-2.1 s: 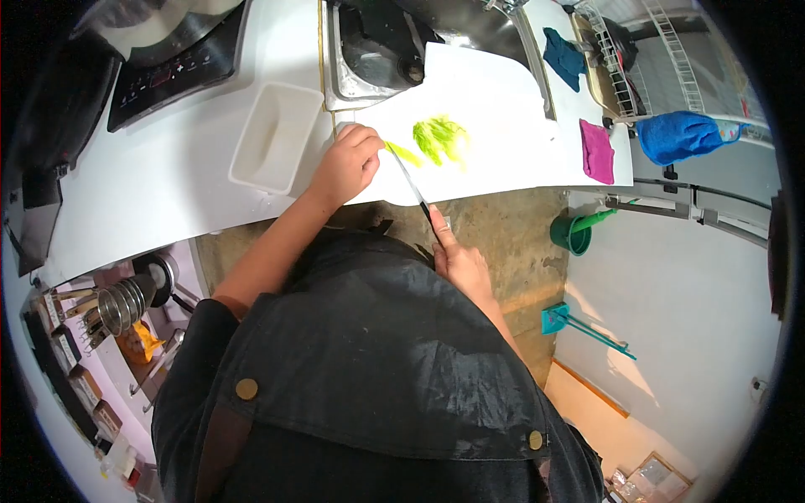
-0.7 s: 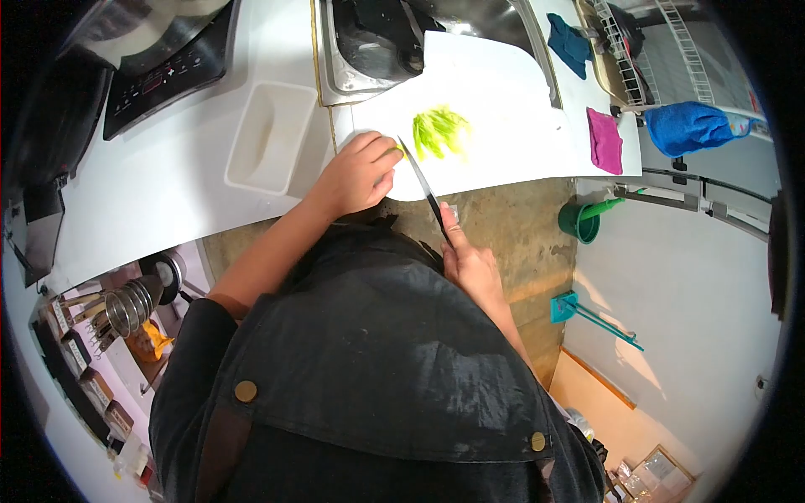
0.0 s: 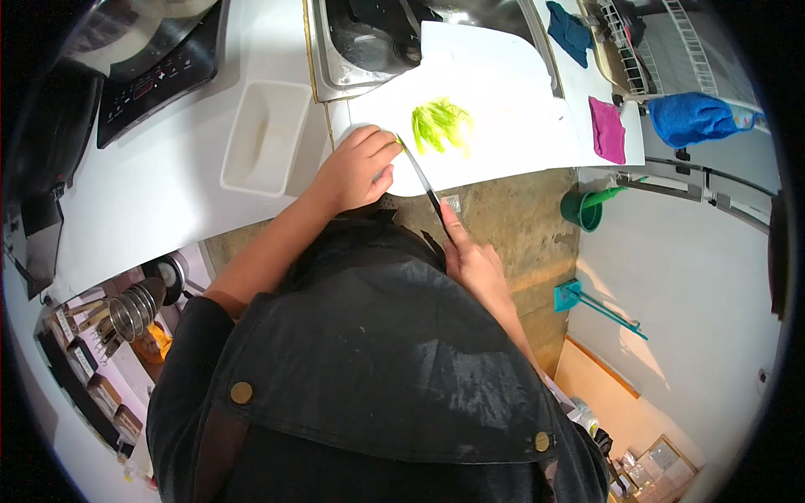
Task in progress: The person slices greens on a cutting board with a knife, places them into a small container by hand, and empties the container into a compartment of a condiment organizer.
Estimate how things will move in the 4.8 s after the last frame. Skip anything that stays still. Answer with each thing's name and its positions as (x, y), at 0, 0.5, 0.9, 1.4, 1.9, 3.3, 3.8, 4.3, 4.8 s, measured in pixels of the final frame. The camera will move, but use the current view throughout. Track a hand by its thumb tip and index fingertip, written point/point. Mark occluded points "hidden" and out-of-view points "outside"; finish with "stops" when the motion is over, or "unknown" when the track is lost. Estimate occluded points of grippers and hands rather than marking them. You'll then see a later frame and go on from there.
kitchen knife with dark handle: (429, 191) (441, 204) (427, 192) (435, 202) (419, 180) (425, 193) (429, 204) (424, 189) (425, 191)
right hand: (449, 245)/(446, 199) (460, 266)/(461, 219) (445, 250)/(444, 202) (452, 264)/(456, 216) (436, 235)/(434, 190) (446, 249)/(442, 204) (450, 259)/(446, 216) (445, 244)/(442, 200) (447, 246)/(441, 203)

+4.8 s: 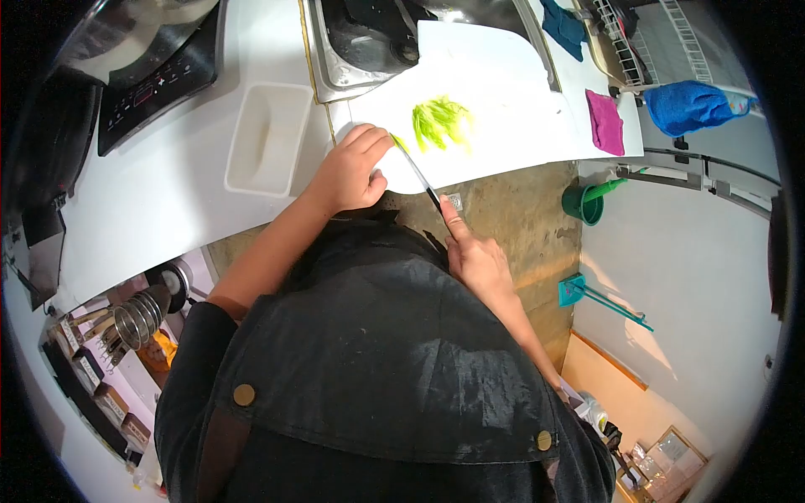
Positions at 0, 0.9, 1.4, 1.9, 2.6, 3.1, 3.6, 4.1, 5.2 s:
kitchen knife with dark handle: (428, 187) (436, 203) (421, 182) (429, 191) (430, 199) (425, 192) (412, 172) (419, 186) (404, 166)
right hand: (452, 241)/(445, 199) (464, 262)/(457, 215) (447, 235)/(437, 190) (454, 251)/(449, 202) (461, 258)/(453, 211) (447, 248)/(444, 199) (431, 224)/(424, 177) (443, 240)/(434, 192) (432, 225)/(422, 174)

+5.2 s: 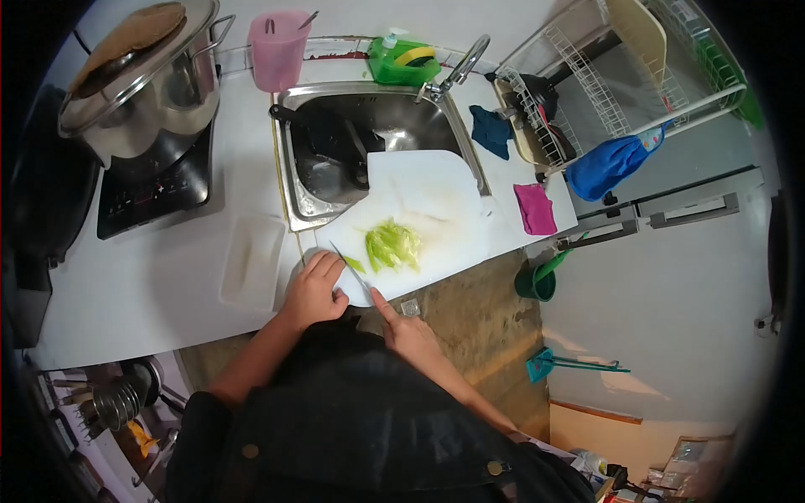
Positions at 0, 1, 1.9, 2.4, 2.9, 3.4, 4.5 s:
kitchen knife with dark handle: (362, 283) (368, 280) (379, 300) (360, 284) (375, 294) (374, 295) (362, 287)
green vegetable stalk: (352, 263) (343, 259) (341, 259) (348, 262) (336, 257) (333, 256) hidden
right hand: (389, 330)/(377, 289) (390, 322)/(380, 286) (407, 346)/(396, 306) (383, 322)/(371, 286) (399, 334)/(387, 297) (399, 335)/(386, 297) (385, 330)/(373, 291)

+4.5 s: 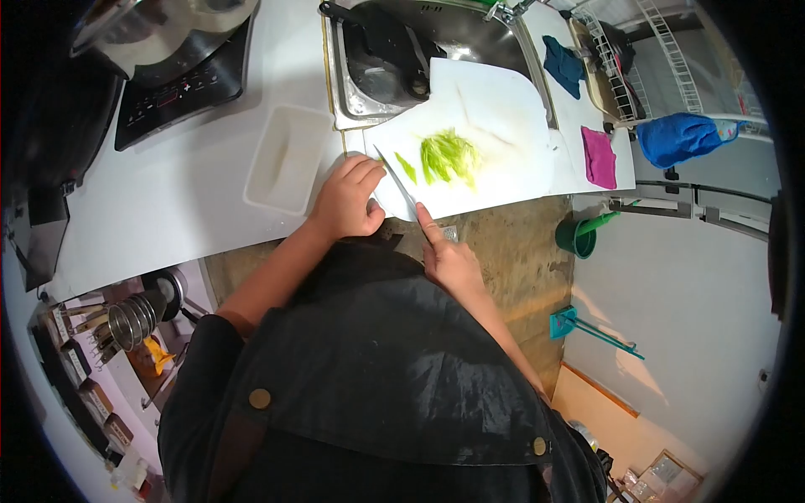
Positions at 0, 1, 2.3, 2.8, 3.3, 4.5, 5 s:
kitchen knife with dark handle: (410, 200) (419, 218) (517, 193) (505, 182) (503, 190) (490, 209) (430, 190)
small white rectangular container: (289, 158) (289, 158) (289, 158) (323, 145) (375, 142) stops
pile of sliced greens: (448, 157) (448, 157) (448, 157) (448, 157) (448, 157) (470, 157) (395, 129)
left hand: (372, 203)/(382, 173) (370, 202)/(381, 174) (413, 176)/(413, 153) (342, 188)/(335, 187) (468, 207)/(466, 173) (467, 179)/(478, 136) (388, 151)/(398, 93)
right hand: (430, 252)/(422, 206) (444, 275)/(439, 229) (513, 230)/(526, 200) (505, 224)/(510, 203) (506, 228)/(512, 216) (488, 229)/(491, 212) (431, 226)/(442, 204)

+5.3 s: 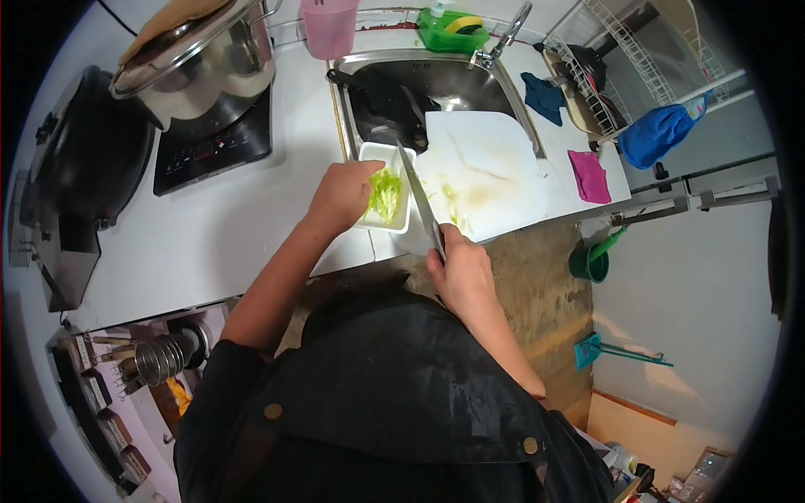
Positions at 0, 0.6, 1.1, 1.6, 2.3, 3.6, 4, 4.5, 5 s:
kitchen knife with dark handle: (425, 210) (479, 205) (478, 216) (476, 211) (494, 226) (459, 263) (468, 240) (437, 226) (445, 228)
left hand: (370, 191)/(382, 165) (382, 186)/(386, 175) (400, 173)/(398, 164) (381, 165)/(378, 158) (426, 236)/(431, 208) (449, 238)/(454, 218) (449, 201)/(454, 182) (408, 194)/(413, 179) (420, 214)/(424, 171)
right hand: (434, 253)/(444, 236) (494, 247)/(497, 227) (516, 235)/(506, 221) (515, 216)/(503, 205) (527, 250)/(519, 233) (466, 299)/(467, 282) (480, 270)/(477, 248) (452, 253)/(449, 236) (461, 255)/(452, 237)

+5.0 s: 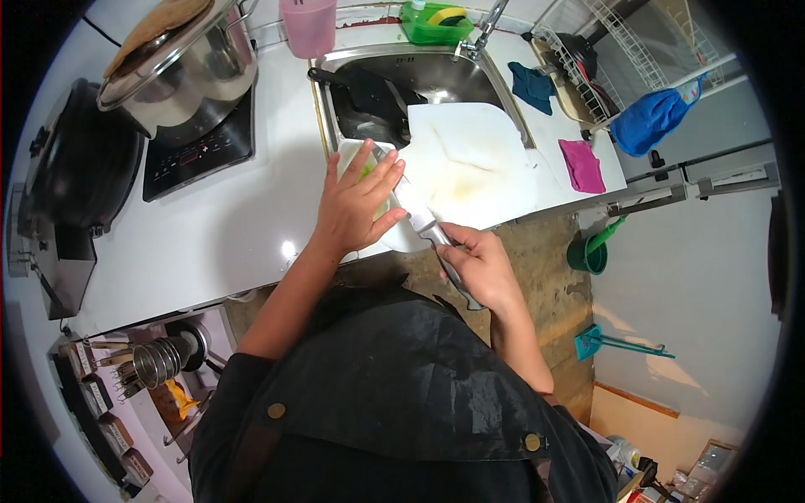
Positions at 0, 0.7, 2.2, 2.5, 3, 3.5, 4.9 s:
kitchen knife with dark handle: (424, 223) (474, 223) (474, 239) (486, 229) (488, 168) hidden hidden
small white rectangular container: (366, 182) (366, 182) (366, 182) (363, 182) (363, 187) (241, 411) (117, 483)
pile of sliced greens: (366, 170) (366, 170) (366, 170) (392, 183) (393, 183) (250, 461) (105, 496)
left hand: (398, 209)/(400, 165) (368, 184)/(369, 179) (364, 191)/(369, 186) (372, 192)/(380, 174) (382, 221)/(335, 160) (278, 413)/(223, 411) (123, 481)/(118, 485)
right hand: (441, 250)/(433, 232) (487, 251)/(481, 234) (490, 268)/(483, 250) (500, 261)/(494, 243) (507, 199)/(504, 188) (421, 177)/(413, 158) (65, 396)/(64, 399)

